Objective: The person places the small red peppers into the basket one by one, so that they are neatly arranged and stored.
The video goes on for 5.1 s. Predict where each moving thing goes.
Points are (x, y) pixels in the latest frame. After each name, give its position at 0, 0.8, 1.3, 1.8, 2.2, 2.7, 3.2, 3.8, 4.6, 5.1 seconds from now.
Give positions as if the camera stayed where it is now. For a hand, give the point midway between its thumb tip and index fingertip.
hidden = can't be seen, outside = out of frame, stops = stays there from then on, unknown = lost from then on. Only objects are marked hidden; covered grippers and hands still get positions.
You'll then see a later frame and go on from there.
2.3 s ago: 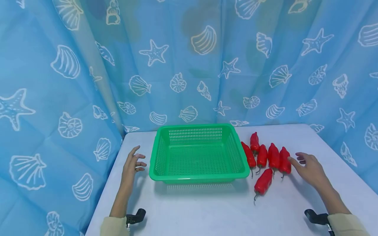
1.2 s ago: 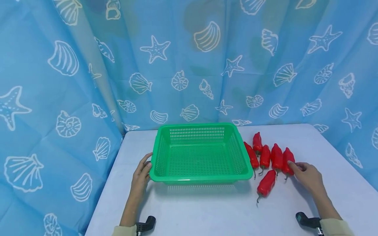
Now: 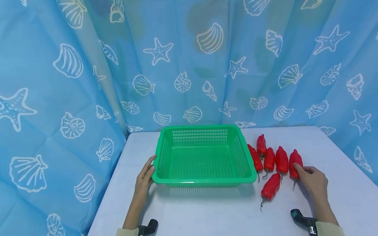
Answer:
small red pepper: (295, 165) (288, 157) (278, 153) (270, 152) (263, 151) (257, 149) (254, 148) (247, 148) (230, 143) (223, 145)
right hand: (298, 165) (292, 157) (281, 154) (273, 153) (266, 152) (261, 149) (258, 149) (250, 148) (233, 144) (225, 145)

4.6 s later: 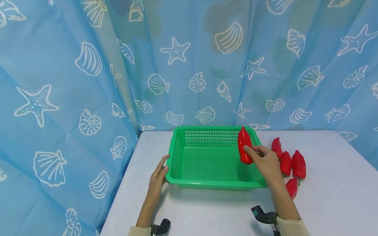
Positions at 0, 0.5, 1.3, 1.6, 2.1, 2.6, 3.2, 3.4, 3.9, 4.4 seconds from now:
small red pepper: (245, 146) (237, 147) (216, 150) (211, 151) (201, 154) (195, 154) (190, 158) (189, 158) (188, 161) (187, 163)
right hand: (248, 146) (241, 148) (218, 153) (214, 153) (206, 156) (199, 156) (194, 159) stops

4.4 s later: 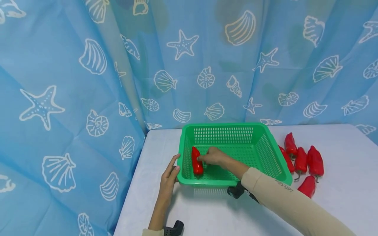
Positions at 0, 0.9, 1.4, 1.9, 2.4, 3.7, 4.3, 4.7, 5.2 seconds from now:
right hand: (204, 159) (220, 153) (243, 148) (266, 141) (292, 140) (305, 154) (303, 163) (302, 166) (297, 168)

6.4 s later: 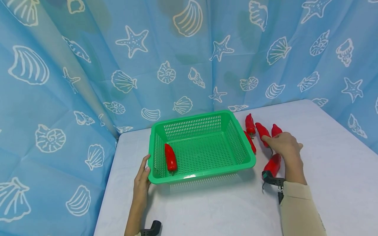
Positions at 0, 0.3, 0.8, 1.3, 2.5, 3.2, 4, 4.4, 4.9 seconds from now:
small red pepper: (263, 134) (262, 130) (260, 126) (256, 124) (241, 124) (232, 127) (222, 131) (217, 132) (210, 134)
right hand: (268, 142) (267, 138) (266, 132) (261, 129) (247, 131) (238, 132) (228, 136) (223, 137) (217, 140)

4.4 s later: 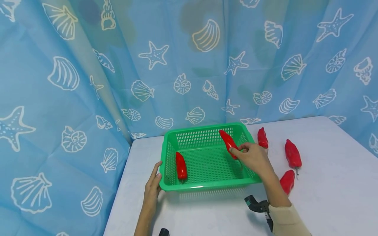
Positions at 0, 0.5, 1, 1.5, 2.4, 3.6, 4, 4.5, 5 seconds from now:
small red pepper: (229, 144) (223, 145) (216, 149) (208, 151) (196, 158) (194, 166) stops
right hand: (235, 149) (228, 151) (222, 154) (215, 157) (203, 162) (201, 170) stops

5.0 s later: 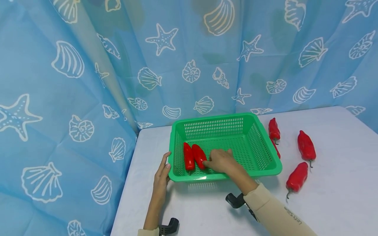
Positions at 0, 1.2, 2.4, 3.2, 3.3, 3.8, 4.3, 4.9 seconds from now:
right hand: (211, 163) (225, 140) (260, 127) (280, 128) (282, 128) (277, 138) (276, 144) (275, 150)

